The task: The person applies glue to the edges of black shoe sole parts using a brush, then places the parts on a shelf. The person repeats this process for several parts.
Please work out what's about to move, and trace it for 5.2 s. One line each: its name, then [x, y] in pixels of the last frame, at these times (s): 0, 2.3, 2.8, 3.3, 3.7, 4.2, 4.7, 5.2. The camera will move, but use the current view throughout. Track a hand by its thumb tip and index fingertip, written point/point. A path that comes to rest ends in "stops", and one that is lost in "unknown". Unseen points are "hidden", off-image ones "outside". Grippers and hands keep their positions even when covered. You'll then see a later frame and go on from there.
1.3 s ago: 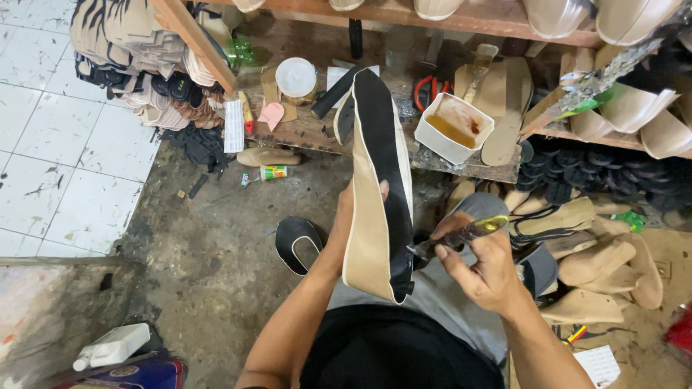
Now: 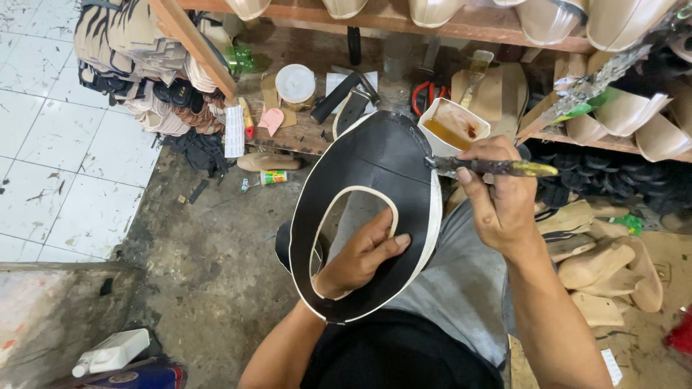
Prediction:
beige shoe upper with black lining: [288, 246] hidden [299, 248] [302, 245] [311, 197] [453, 214] [383, 246] [360, 260]
glue brush with yellow-tipped handle: [492, 166] hidden [521, 220] [465, 244] [426, 224] [520, 203] [509, 193] [462, 118]
left hand: [405, 240]/[418, 212] [315, 223]/[312, 207] [316, 257]/[312, 251] [319, 255]/[317, 256] [325, 261]/[327, 250] [366, 237]/[361, 214] [404, 252]/[411, 251] [386, 251]/[391, 253]

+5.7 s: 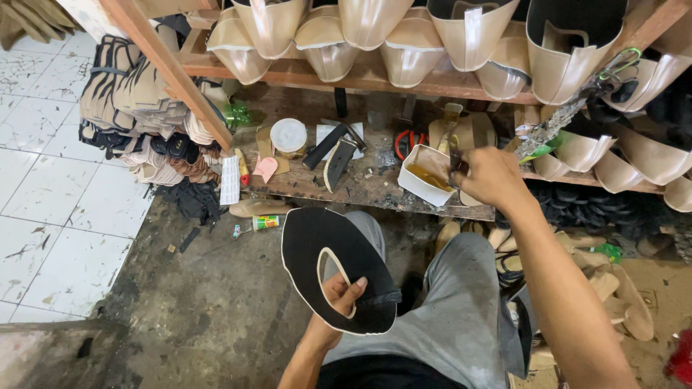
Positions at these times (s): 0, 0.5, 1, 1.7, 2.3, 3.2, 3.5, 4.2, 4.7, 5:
beige shoe upper with black lining: [338, 270] [370, 217] [361, 209] [365, 216] [388, 237] [352, 292] [381, 279] [396, 263] [397, 276] [400, 290]
glue brush with yellow-tipped handle: [455, 158] [473, 207] [465, 212] [439, 234] [424, 239] [462, 159] [430, 164] [448, 223] [426, 232] [423, 227]
grey tape strip: hidden [280, 175] [279, 176] [328, 280] [456, 324] outside [400, 383] outside outside hidden
left hand: [363, 280]/[371, 276] [394, 266]/[399, 257] [390, 258]/[393, 245] [373, 243]/[372, 243] [371, 241]/[373, 226] [360, 236]/[348, 256] [364, 244]/[361, 255] [374, 233]/[385, 231] [367, 237]/[377, 231] [372, 236]/[382, 229]
right hand: [451, 168]/[464, 162] [450, 213]/[449, 201] [443, 223]/[440, 211] [433, 243]/[431, 230] [422, 248]/[421, 232] [447, 175]/[453, 170] [432, 174]/[442, 168] [432, 232]/[429, 219] [417, 243]/[414, 229] [418, 238]/[415, 225]

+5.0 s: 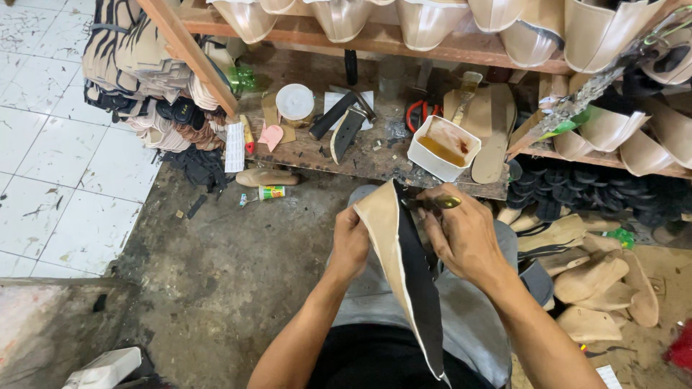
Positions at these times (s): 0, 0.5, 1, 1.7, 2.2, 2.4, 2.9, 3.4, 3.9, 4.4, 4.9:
beige shoe upper with black lining: [403, 265] [392, 272] [366, 277] [395, 269] [404, 257] [395, 262] [334, 270] [367, 262] [376, 260] [359, 230] [375, 232]
glue brush with yellow-tipped handle: [431, 202] [445, 204] [479, 201] [455, 200] [451, 182] [449, 173] [448, 135] [475, 205] [468, 197] [507, 236] [515, 217]
grey tape strip: hidden hidden hidden hidden hidden hidden [367, 362] [399, 342] [415, 305] [433, 267] [437, 266]
left hand: [378, 210]/[389, 203] [382, 212]/[388, 202] [371, 190]/[382, 186] [384, 209]/[384, 192] [383, 206]/[388, 194] [382, 210]/[382, 197] [368, 230]/[369, 215] [382, 208]/[390, 213] [380, 208]/[385, 213] [344, 188]/[355, 187] [395, 222]/[401, 220]
right hand: [425, 213]/[423, 200] [431, 213]/[429, 200] [453, 207]/[452, 192] [440, 212]/[440, 200] [433, 196]/[433, 183] [436, 181]/[437, 171] [446, 144]/[456, 139] [447, 207]/[449, 192] [446, 208]/[446, 193] [480, 239]/[483, 223] [477, 219]/[482, 205]

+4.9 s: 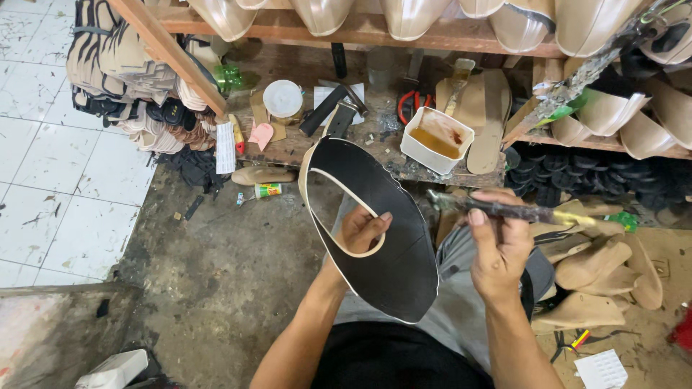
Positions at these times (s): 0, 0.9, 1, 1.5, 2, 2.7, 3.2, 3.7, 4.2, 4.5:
beige shoe upper with black lining: [370, 229] [355, 220] [343, 217] [327, 225] [335, 235] [316, 236] [319, 245] [323, 239] [341, 220] [347, 220]
glue brush with yellow-tipped handle: [510, 210] [473, 215] [468, 216] [465, 184] [483, 181] [532, 169] [503, 143] [438, 130] [476, 173] [467, 172]
grey tape strip: [433, 260] [440, 257] [438, 246] [427, 190] [434, 194] [491, 170] hidden hidden hidden hidden
left hand: [389, 217]/[395, 215] [371, 207]/[373, 207] [360, 201]/[362, 202] [346, 194]/[347, 204] [369, 210]/[367, 226] [347, 222]/[349, 231] [350, 230]/[352, 229] [353, 229]/[357, 230] [366, 210]/[371, 223] [373, 209]/[378, 223]
right hand: [472, 213]/[476, 198] [449, 228]/[447, 213] [449, 227]/[447, 213] [435, 214]/[458, 162] [452, 209]/[488, 159] [497, 183]/[535, 147] [483, 156]/[497, 123] [438, 138]/[448, 130] [450, 184]/[447, 173] [446, 190]/[442, 182]

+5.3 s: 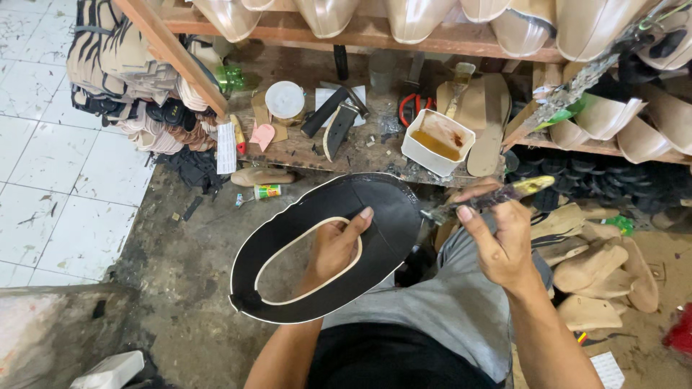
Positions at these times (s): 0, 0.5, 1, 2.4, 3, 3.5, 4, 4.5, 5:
beige shoe upper with black lining: [328, 249] [342, 252] [342, 253] [365, 236] [361, 236] [360, 219] [366, 212] [364, 217] [367, 249]
glue brush with yellow-tipped handle: [489, 199] [483, 196] [459, 206] [477, 198] [470, 201] [461, 227] [466, 239] [470, 218] [513, 160]
left hand: [367, 214]/[376, 222] [374, 222]/[371, 236] [366, 215]/[366, 236] [398, 223]/[386, 233] [396, 223]/[384, 231] [381, 210]/[374, 220] [381, 205]/[365, 220] [389, 219]/[385, 207] [400, 284]/[416, 264]
right hand: [460, 208]/[461, 199] [454, 200]/[454, 190] [439, 215]/[436, 208] [451, 204]/[450, 191] [442, 214]/[444, 204] [438, 224]/[440, 210] [436, 239]/[438, 228] [441, 232]/[441, 224] [477, 169]/[479, 165]

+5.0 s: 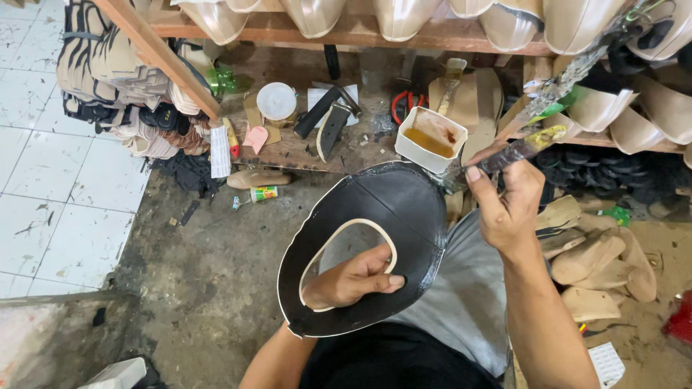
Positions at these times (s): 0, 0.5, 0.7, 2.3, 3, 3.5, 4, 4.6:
beige shoe upper with black lining: [363, 249] [335, 194] [421, 188] hidden hidden hidden hidden hidden
glue brush with yellow-tipped handle: [506, 156] [445, 233] [519, 250] hidden [595, 177] [472, 159] [429, 137] [429, 136]
left hand: [398, 283]/[413, 262] [362, 172]/[347, 158] [421, 185]/[412, 168] unknown
right hand: [470, 165]/[472, 161] [398, 279]/[455, 207] [456, 262]/[539, 219] unknown

